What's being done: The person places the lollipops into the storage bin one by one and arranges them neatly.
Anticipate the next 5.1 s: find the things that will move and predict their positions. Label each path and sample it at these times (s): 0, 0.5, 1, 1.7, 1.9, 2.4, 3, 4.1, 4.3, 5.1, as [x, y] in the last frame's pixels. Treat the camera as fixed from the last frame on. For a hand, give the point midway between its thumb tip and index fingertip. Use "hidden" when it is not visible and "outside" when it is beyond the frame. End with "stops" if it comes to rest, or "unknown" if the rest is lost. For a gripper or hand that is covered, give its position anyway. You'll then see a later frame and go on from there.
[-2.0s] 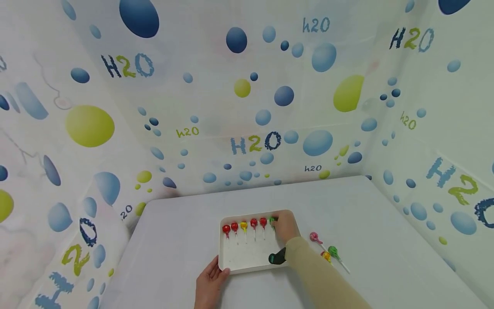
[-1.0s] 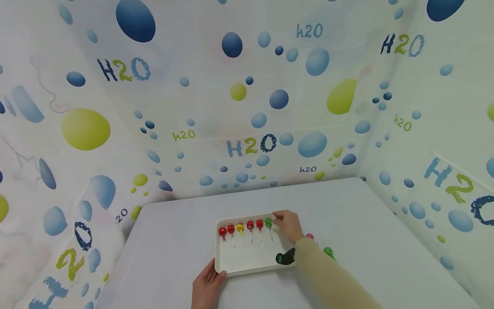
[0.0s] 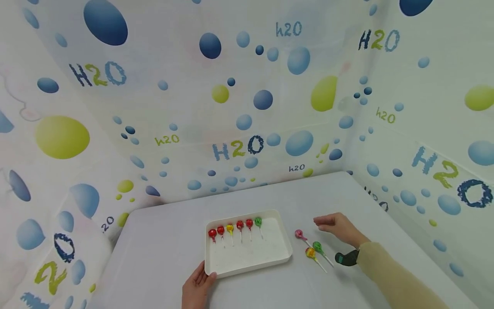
green lollipop: [318, 248] [318, 247] [319, 243] [285, 219] [260, 226] [222, 245] [220, 251] stops
right hand: [309, 224] [309, 245] [310, 241] [278, 217] [254, 226] [215, 244] [212, 252] [213, 253] [214, 253] [227, 245]

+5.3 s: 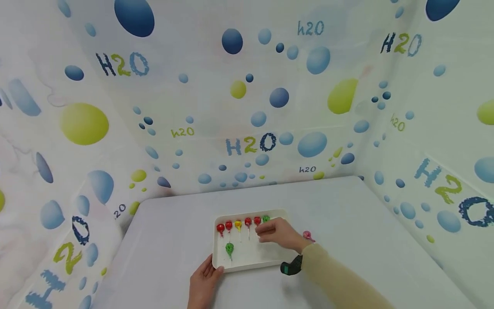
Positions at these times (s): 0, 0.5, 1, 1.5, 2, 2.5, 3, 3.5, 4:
pink lollipop: [307, 235] [307, 235] [306, 235] [307, 233] [301, 220] [268, 230] [245, 240] stops
right hand: [251, 235] [299, 223] [298, 233] [298, 231] [293, 217] [260, 228] [237, 240] stops

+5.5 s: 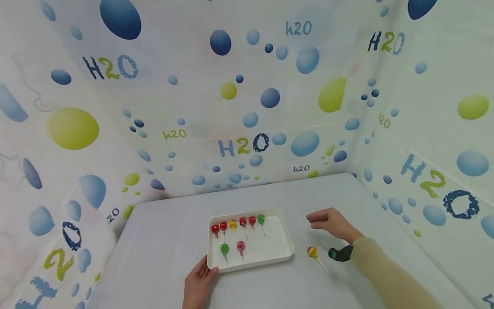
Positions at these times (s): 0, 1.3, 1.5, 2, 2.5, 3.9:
yellow lollipop: [313, 253] [313, 247] [308, 233] [288, 216] [258, 230] [254, 245]
right hand: [302, 221] [304, 244] [300, 230] [281, 214] [252, 231] [248, 244]

